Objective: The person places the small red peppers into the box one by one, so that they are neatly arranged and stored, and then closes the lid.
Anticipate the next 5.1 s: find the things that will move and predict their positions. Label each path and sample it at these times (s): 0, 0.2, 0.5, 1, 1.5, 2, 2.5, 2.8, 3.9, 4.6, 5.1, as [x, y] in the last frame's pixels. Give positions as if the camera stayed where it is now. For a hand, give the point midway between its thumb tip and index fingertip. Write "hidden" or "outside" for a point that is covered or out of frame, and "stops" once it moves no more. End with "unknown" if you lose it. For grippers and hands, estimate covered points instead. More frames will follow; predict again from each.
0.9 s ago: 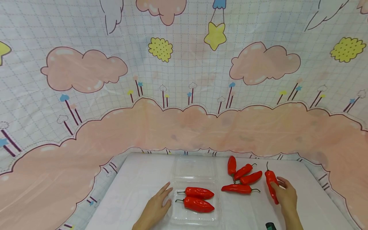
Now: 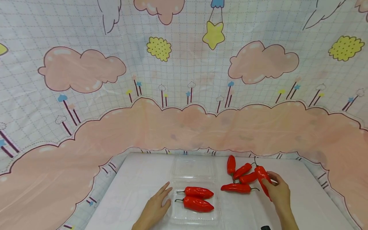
small red pepper: [264, 181] [260, 180] [254, 180] [247, 182] [240, 182] [233, 182] [227, 184] [224, 186] [209, 194] [199, 199] [196, 205]
right hand: [262, 175] [258, 175] [252, 175] [244, 176] [237, 176] [230, 176] [223, 178] [220, 180] [204, 189] [195, 196] [191, 201]

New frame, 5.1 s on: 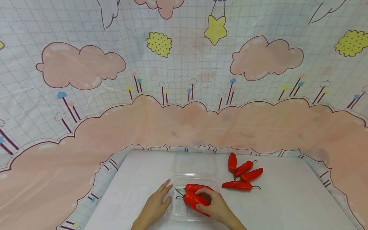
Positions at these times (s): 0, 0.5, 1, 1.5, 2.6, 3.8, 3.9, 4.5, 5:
small red pepper: [197, 203] [197, 206] [197, 209] stops
right hand: [192, 200] [191, 204] [190, 207] [189, 209] [192, 202] [198, 191] [199, 190] [207, 186] [214, 182]

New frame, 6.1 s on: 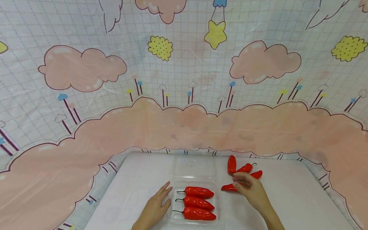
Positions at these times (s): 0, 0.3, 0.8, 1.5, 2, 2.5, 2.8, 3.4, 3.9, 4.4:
slender red pepper: [231, 188] [231, 188] [231, 188] [231, 188] [231, 188] [231, 188] [240, 187] stops
right hand: [228, 179] [232, 177] [240, 176] [246, 178] [244, 182] [242, 184] [242, 186] [239, 189] stops

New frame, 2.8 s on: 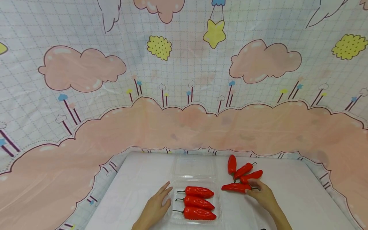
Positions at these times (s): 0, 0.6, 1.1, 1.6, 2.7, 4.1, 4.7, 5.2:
slender red pepper: [238, 187] [237, 188] [237, 188] [237, 189] [238, 189] [238, 180] [232, 181] [225, 183]
right hand: [242, 185] [239, 188] [239, 189] [239, 191] [241, 190] [239, 181] [232, 181] [227, 183]

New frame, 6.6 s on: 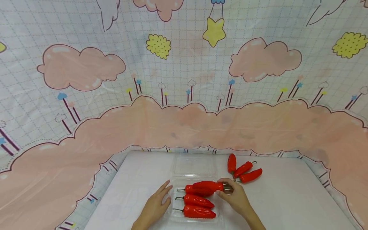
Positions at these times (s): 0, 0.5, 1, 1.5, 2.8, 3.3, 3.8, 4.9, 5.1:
slender red pepper: [209, 185] [204, 186] [200, 184] [197, 184] stops
right hand: [212, 186] [207, 186] [203, 185] [200, 185] [201, 184] [201, 184] [202, 184] [204, 182] [206, 181]

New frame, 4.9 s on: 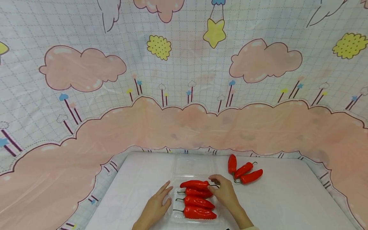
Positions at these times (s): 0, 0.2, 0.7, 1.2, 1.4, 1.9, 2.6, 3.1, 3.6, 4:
right hand: [205, 183] [207, 182] [209, 180] [214, 179] [217, 179] [223, 178] [235, 178] [240, 178] [244, 177] [247, 175]

